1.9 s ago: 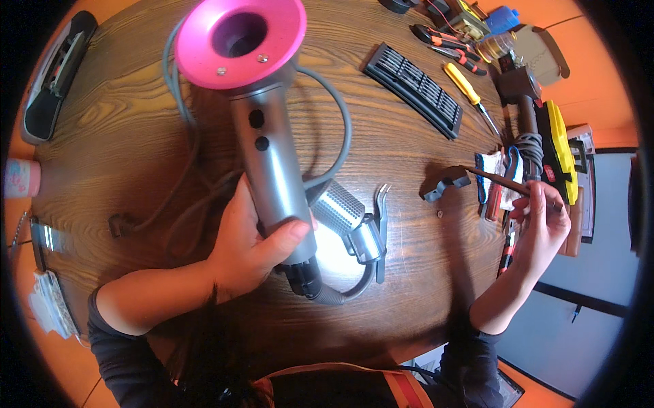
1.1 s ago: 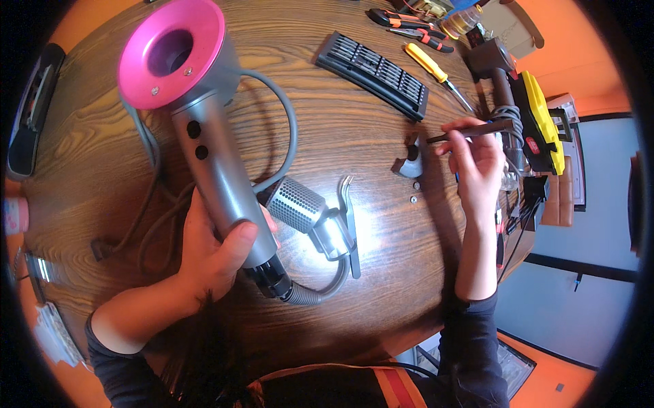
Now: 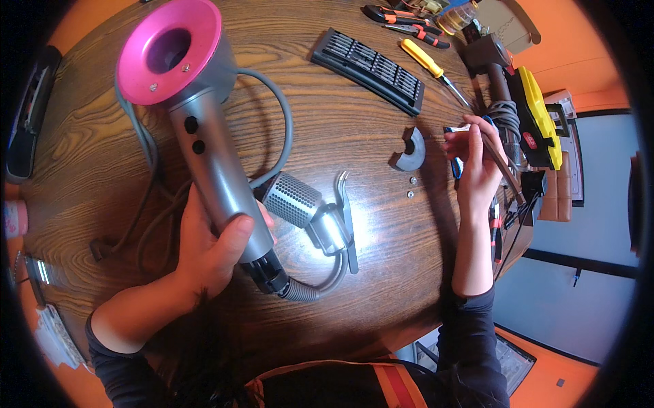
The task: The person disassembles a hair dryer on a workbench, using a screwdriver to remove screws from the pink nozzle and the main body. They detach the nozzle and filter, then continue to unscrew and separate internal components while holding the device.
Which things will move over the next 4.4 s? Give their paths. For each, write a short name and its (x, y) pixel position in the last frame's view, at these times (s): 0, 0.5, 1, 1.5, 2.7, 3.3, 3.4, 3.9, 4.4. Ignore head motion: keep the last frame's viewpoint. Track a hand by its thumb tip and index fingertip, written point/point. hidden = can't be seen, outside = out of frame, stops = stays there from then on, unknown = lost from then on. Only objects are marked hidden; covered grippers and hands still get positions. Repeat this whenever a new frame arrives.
gray and pink hair dryer: (203, 146) (204, 146) (204, 145) (205, 144) (204, 144) (226, 142) (228, 143) (224, 147) (224, 147)
dark gray precision screwdriver: (501, 163) (451, 171) (432, 162) (457, 159) (438, 185) (445, 257) (426, 267) (388, 305) (402, 318)
gray half-ring plastic cover: (412, 153) (410, 154) (415, 148) (416, 129) (407, 123) stops
small metal screwdriver bit: hidden hidden hidden hidden hidden (381, 235) (363, 239) (322, 268) (311, 278)
left hand: (250, 220)/(236, 183) (249, 220)/(237, 183) (248, 219)/(237, 183) (252, 218)/(239, 183) (250, 217)/(237, 181) (262, 209)/(247, 171) (266, 208)/(246, 165) (270, 264)/(237, 207) (295, 290)/(301, 268)
right hand: (469, 127)/(462, 121) (424, 141)/(447, 146) (432, 134)/(449, 137) (444, 127)/(463, 135) (441, 158)/(451, 157) (388, 231)/(430, 209) (371, 240)/(414, 220) (337, 272)/(383, 260) (373, 306)/(370, 269)

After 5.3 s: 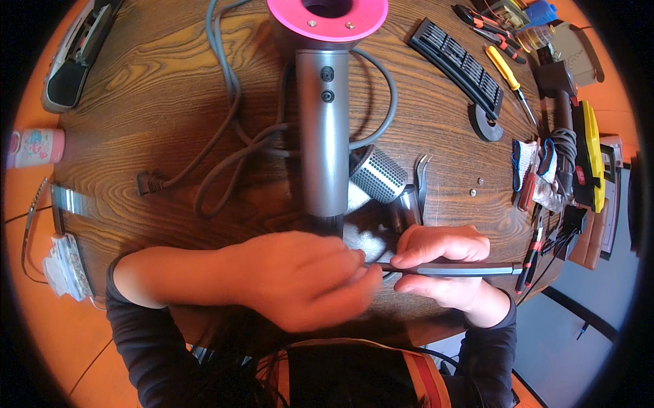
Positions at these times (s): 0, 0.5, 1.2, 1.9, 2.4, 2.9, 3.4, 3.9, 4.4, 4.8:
gray and pink hair dryer: (324, 99) (324, 99) (324, 99) (324, 99) (331, 98) (329, 99) (330, 98) (332, 95) (334, 95) (309, 104)
dark gray precision screwdriver: (455, 269) (453, 261) (440, 214) (468, 216) (456, 267) (391, 309) (378, 305) (366, 305) (374, 298) (391, 308)
left hand: (348, 284)/(367, 268) (347, 259)/(372, 236) (358, 289)/(384, 237) (326, 264)/(357, 200) (323, 251)/(366, 198) (326, 256)/(364, 198) (324, 254)/(362, 198) (323, 255)/(365, 197) (333, 252)/(368, 196) (347, 291)/(380, 266)
right hand: (394, 293)/(399, 266) (425, 291)/(441, 228) (465, 206)/(465, 154) (487, 188)/(480, 134) (461, 289)/(558, 233) (381, 326)/(411, 331) (372, 352)/(428, 407) (367, 364)/(387, 362) (378, 328)/(424, 319) (362, 363)/(426, 329)

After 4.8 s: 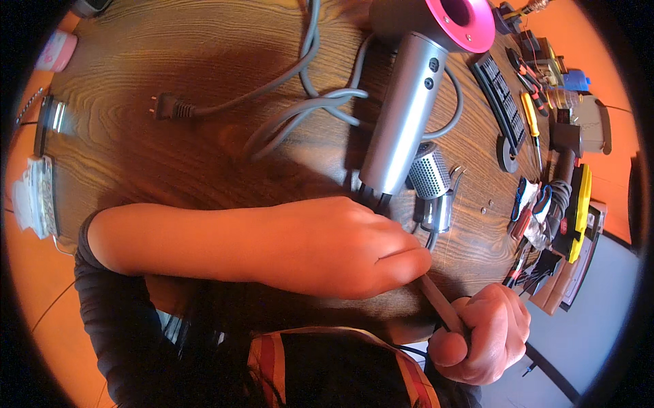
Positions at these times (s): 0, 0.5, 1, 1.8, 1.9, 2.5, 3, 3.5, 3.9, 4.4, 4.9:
dark gray precision screwdriver: (434, 296) (428, 296) (416, 303) (417, 302) (423, 299) (413, 302) (421, 302) (423, 296) (423, 291) (407, 286) (405, 299)
left hand: (378, 276)/(416, 256) (378, 269)/(407, 252) (367, 261)/(391, 251) (368, 245)/(383, 238) (372, 243)/(372, 241) (370, 265)/(391, 220) (366, 257)/(396, 216) (365, 253)/(396, 212) (366, 249)/(395, 210) (363, 245)/(396, 207) (354, 236)/(394, 201)
right hand: (438, 342)/(461, 317) (404, 349)/(467, 314) (385, 355)/(454, 320) (397, 317)/(471, 311) (411, 336)/(485, 351) (410, 344)/(408, 302) (399, 347)/(437, 350) (409, 342)/(435, 360) (405, 334)/(450, 345) (402, 342)/(426, 360) (397, 336)/(408, 344)

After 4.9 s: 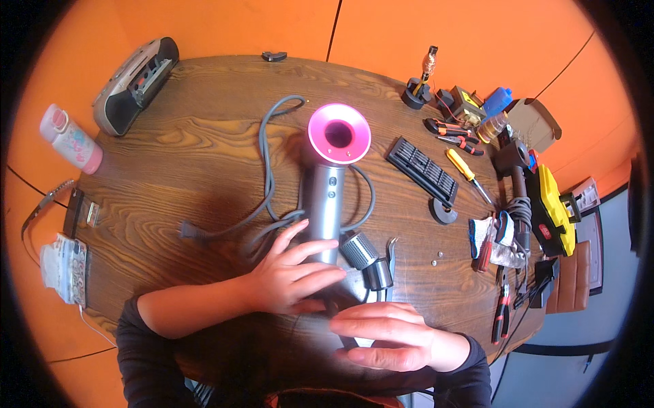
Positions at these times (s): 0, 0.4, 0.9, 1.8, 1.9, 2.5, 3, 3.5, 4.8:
dark gray precision screwdriver: (340, 324) (351, 316) (350, 312) (349, 338) (347, 335) (344, 351) (328, 352) (325, 328) (357, 316)
left hand: (323, 306)/(340, 274) (322, 301)/(339, 272) (324, 298)/(325, 288) (319, 295)/(328, 289) (319, 296)/(330, 290) (324, 329)/(350, 316) (315, 369)/(335, 370) (308, 375)/(324, 373) (304, 269)/(319, 255)
right hand: (350, 357)/(346, 351) (346, 341)/(353, 334) (351, 337)/(354, 332) (327, 358)/(345, 376) (327, 355)/(345, 381) (330, 375)/(344, 398) (329, 371)/(318, 392) (327, 366)/(328, 366) (344, 344)/(389, 345)

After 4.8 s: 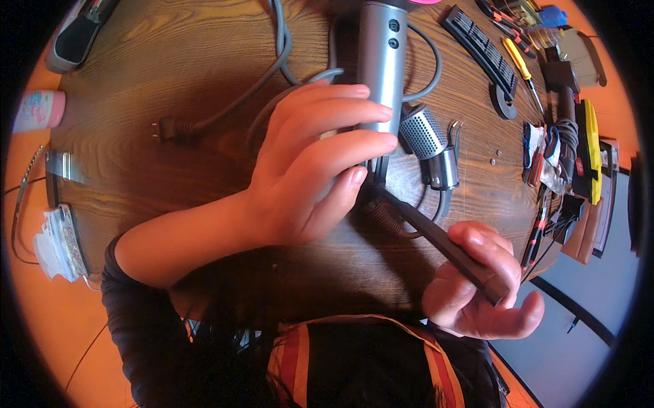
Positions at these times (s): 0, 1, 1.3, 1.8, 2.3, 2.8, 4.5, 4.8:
dark gray precision screwdriver: (445, 245) (419, 268) (413, 262) (402, 267) (384, 273) (410, 264) (457, 250) (459, 234)
left hand: (350, 161)/(383, 139) (347, 151)/(382, 143) (353, 198)/(393, 188) (363, 212)/(387, 204) (358, 205)/(382, 200) (354, 196)/(389, 188) (353, 193)/(369, 177) (359, 179)/(371, 167)
right hand: (415, 280)/(503, 305) (391, 323)/(434, 350) (411, 334)/(434, 344) (397, 336)/(411, 344) (386, 345)/(383, 348) (393, 321)/(404, 341) (414, 257)/(485, 279) (439, 241)/(507, 248)

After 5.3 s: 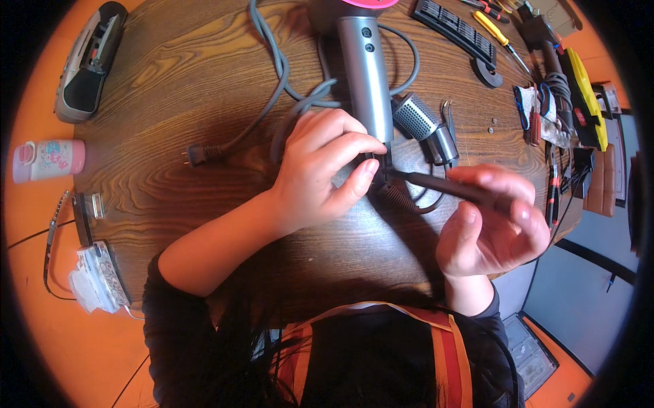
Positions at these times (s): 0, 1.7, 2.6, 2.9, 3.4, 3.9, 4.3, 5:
dark gray precision screwdriver: (455, 189) (458, 188) (468, 182) (475, 166) (462, 185) (447, 211) (443, 210) (446, 182)
right hand: (455, 201)/(525, 206) (463, 207)/(531, 186) (474, 192)/(547, 186) (510, 175)/(559, 158) (456, 192)/(536, 192) (435, 253)/(505, 258) (422, 243)/(489, 242) (494, 270)/(472, 174)

